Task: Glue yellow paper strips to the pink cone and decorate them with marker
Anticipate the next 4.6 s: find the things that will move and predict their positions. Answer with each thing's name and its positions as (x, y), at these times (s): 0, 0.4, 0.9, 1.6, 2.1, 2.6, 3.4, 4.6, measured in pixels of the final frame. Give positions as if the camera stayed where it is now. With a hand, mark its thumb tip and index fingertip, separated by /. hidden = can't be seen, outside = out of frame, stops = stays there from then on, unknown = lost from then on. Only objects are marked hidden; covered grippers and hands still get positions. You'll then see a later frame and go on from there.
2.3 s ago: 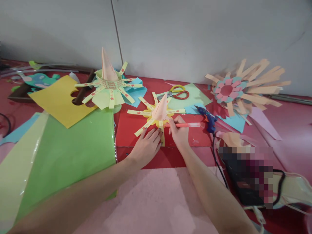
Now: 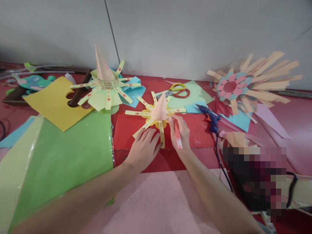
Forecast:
red marker pen: (177, 135) (173, 135) (169, 134) (188, 136) (181, 131) (180, 131) stops
left hand: (159, 142)/(160, 135) (155, 138)/(153, 128) (156, 138)/(154, 125) (160, 144)/(160, 140) stops
right hand: (171, 120)/(168, 119) (165, 123)/(162, 122) (161, 125)/(160, 123) (173, 120)/(166, 127) (164, 123)/(171, 133) (162, 125)/(169, 134) (166, 124)/(172, 133) (163, 126)/(169, 134)

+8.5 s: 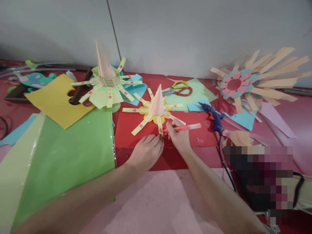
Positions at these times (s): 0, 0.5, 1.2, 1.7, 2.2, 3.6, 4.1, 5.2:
right hand: (167, 123)/(174, 132) (167, 123)/(174, 131) (167, 122)/(173, 132) (165, 123)/(171, 133) (166, 123)/(172, 132) (165, 123)/(172, 132) (167, 123)/(173, 132) (172, 119)/(166, 119)

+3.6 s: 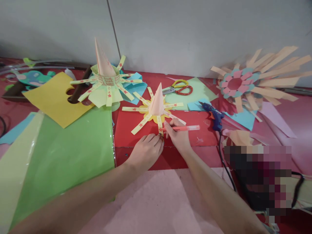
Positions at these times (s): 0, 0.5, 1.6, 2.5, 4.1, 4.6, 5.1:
pink paper cone with yellow strips: (157, 105) (157, 105) (157, 105) (159, 111) (155, 107) (169, 92) (188, 80)
red marker pen: (182, 128) (183, 127) (179, 129) (178, 130) (166, 103) (206, 92) hidden
left hand: (161, 143)/(161, 140) (160, 143)/(161, 140) (160, 141)/(160, 139) (159, 80)/(159, 79) unknown
right hand: (165, 122)/(172, 131) (167, 122)/(173, 132) (172, 118)/(166, 118) (174, 120)/(169, 117) (159, 91)/(157, 91) (203, 66)/(204, 71) (226, 68)/(214, 79)

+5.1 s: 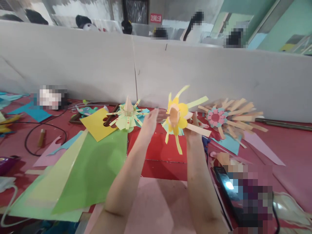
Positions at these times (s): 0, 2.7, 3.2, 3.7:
pink paper cone with yellow strips: (177, 116) (170, 125) (164, 122) (170, 122)
red marker pen: hidden (189, 121) (180, 121) (186, 119)
right hand: (195, 111)/(191, 116) (185, 109)/(181, 111) (175, 115)/(175, 111) (179, 113)/(182, 113)

